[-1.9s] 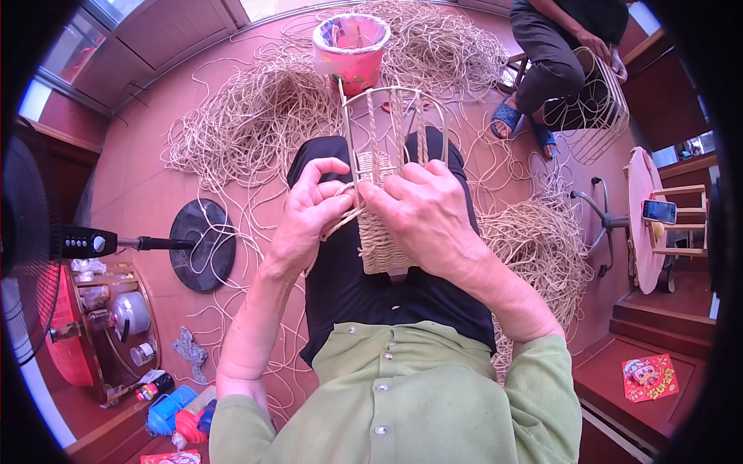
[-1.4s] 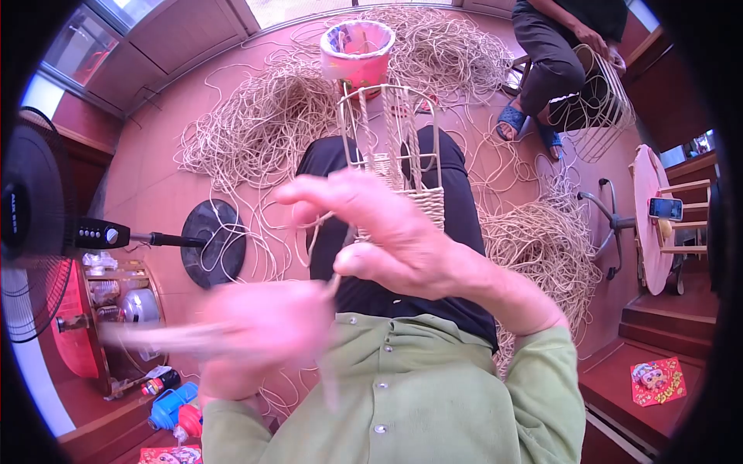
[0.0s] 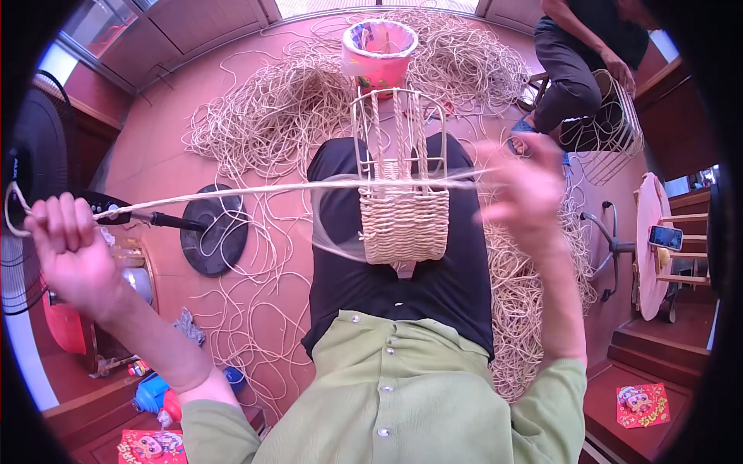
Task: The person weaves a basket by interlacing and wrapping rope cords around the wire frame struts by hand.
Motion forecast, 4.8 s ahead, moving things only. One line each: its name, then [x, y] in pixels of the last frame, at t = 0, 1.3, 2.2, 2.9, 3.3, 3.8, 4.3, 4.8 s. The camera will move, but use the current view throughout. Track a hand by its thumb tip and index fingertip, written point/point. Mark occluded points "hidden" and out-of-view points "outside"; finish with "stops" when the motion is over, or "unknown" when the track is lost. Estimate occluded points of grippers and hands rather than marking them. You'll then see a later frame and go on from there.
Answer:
partly woven wire-frame basket: [402, 183] [397, 187] [416, 188] [449, 161] [482, 168] [485, 174] [502, 171] [472, 180]
beige weaving rope cord: [238, 191] [412, 281] [421, 274] [424, 270] [454, 264] [463, 268] [487, 175] [456, 187]
left hand: [41, 212]/[52, 228] [356, 192]/[353, 178] [334, 198]/[336, 207] [346, 168]/[340, 189] [368, 175]/[377, 156] [425, 202]/[435, 186] [393, 182]/[396, 141] [384, 195]/[390, 173]
right hand: [472, 217]/[475, 156] [428, 231]/[424, 210] [486, 211]/[482, 204] [476, 171]/[410, 182] [488, 173]/[416, 183] [464, 184]/[421, 193] [517, 178]/[508, 174] [468, 181]/[466, 166]

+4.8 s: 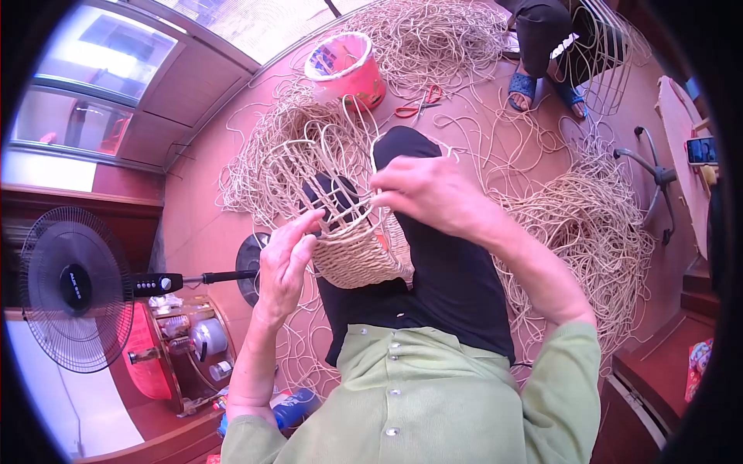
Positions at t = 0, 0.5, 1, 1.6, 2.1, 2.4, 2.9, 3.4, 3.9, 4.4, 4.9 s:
partly woven wire-frame basket: [340, 211] [319, 220] [330, 217] [329, 226] [326, 219] [340, 214] [324, 213] [299, 233] [321, 217] [325, 214] [324, 226]
beige weaving rope cord: [381, 203] [510, 193] [464, 175] [438, 314] [500, 220] [572, 243] [398, 284] [321, 277] [325, 230] [404, 223] [293, 253]
left hand: [308, 238]/[316, 213] [321, 255]/[312, 218] [338, 256]/[324, 217] [362, 262]/[337, 233] [390, 239]/[378, 216] [404, 249]/[395, 219] [356, 216]/[329, 165] [298, 281]/[244, 240] [272, 229]/[297, 203] [301, 260]/[275, 204] [201, 294]/[207, 299]
right hand: [391, 192]/[387, 177] [644, 165]/[646, 165] [518, 134]/[516, 145] [501, 404]/[516, 360] [600, 233]/[601, 223] [694, 200]/[698, 192] [376, 229]/[358, 208] [336, 289]/[340, 272] [322, 229]/[318, 216] [317, 235]/[316, 222] [287, 351]/[263, 344]

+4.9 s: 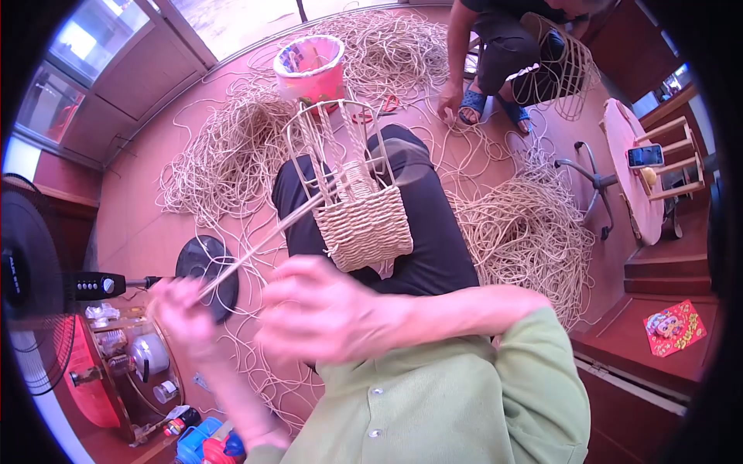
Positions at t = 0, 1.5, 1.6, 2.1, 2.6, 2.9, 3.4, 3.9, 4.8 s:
beige weaving rope cord: [267, 241] [318, 212] [318, 204] [317, 214] [297, 242] [396, 260] [479, 220] [455, 222] [393, 262]
left hand: [159, 291]/[168, 295] [314, 212]/[318, 208] [324, 204]/[326, 199] [322, 225]/[302, 202] [316, 206]/[303, 191] [316, 200]/[301, 193] [308, 207]/[291, 197] [418, 295]/[422, 258] [307, 210]/[303, 212]
right hand: [300, 340]/[275, 332] [358, 213]/[344, 196] [350, 209]/[336, 194] [350, 230]/[349, 220] [319, 206]/[318, 200] [322, 220]/[320, 212] [620, 211]/[623, 211] [409, 306]/[410, 319] [402, 190]/[377, 192]

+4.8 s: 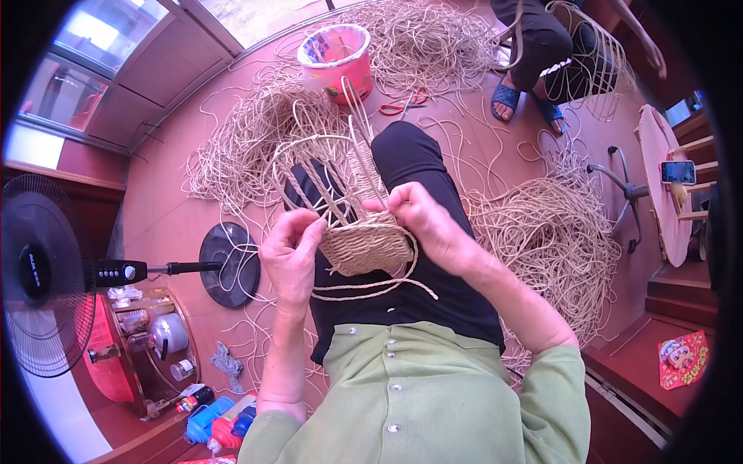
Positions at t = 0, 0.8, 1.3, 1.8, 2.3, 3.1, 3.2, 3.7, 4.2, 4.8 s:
partly woven wire-frame basket: [346, 206] [359, 204] [365, 203] [351, 217] [349, 215] [358, 209] [358, 212] [358, 206] [361, 191] [369, 191]
beige weaving rope cord: [401, 276] [400, 280] [403, 281] [484, 188] [417, 217] [496, 228] [486, 214] [439, 305] [492, 254] [459, 180]
left hand: [317, 216]/[313, 218] [356, 243]/[357, 235] [370, 230]/[374, 193] [333, 258]/[316, 224] [379, 259]/[356, 224] [381, 198]/[380, 190] [377, 207]/[376, 200] [383, 236]/[386, 226] [384, 232]/[381, 209] [398, 210]/[377, 186]
right hand: [411, 207]/[391, 200] [395, 200]/[386, 208] [382, 209]/[370, 208] [587, 168]/[586, 165] [424, 220]/[426, 221] [538, 242]/[522, 246] [575, 216]/[570, 208] [399, 229]/[385, 213] [392, 186]/[396, 177] [423, 201]/[422, 178]

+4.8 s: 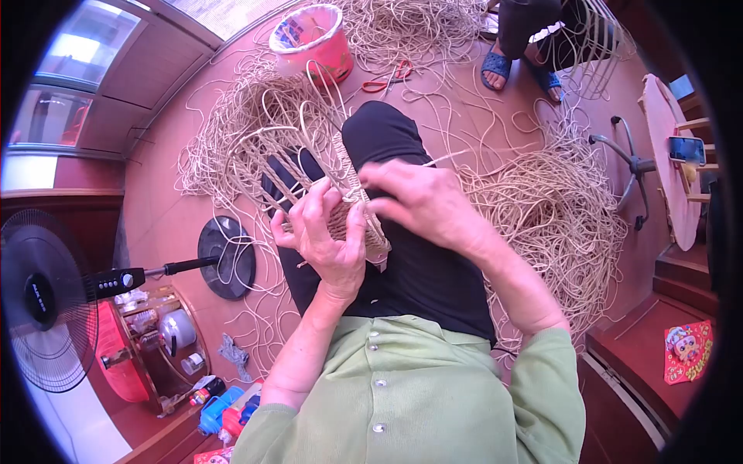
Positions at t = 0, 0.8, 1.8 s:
partly woven wire-frame basket: [318, 189] [307, 197] [307, 207]
beige weaving rope cord: [424, 166] [354, 152] [544, 171]
left hand: [357, 204]/[326, 182] [359, 202]/[326, 187] [304, 236]/[257, 218]
right hand: [383, 192]/[379, 167] [359, 135]/[366, 147] [679, 214]/[683, 207]

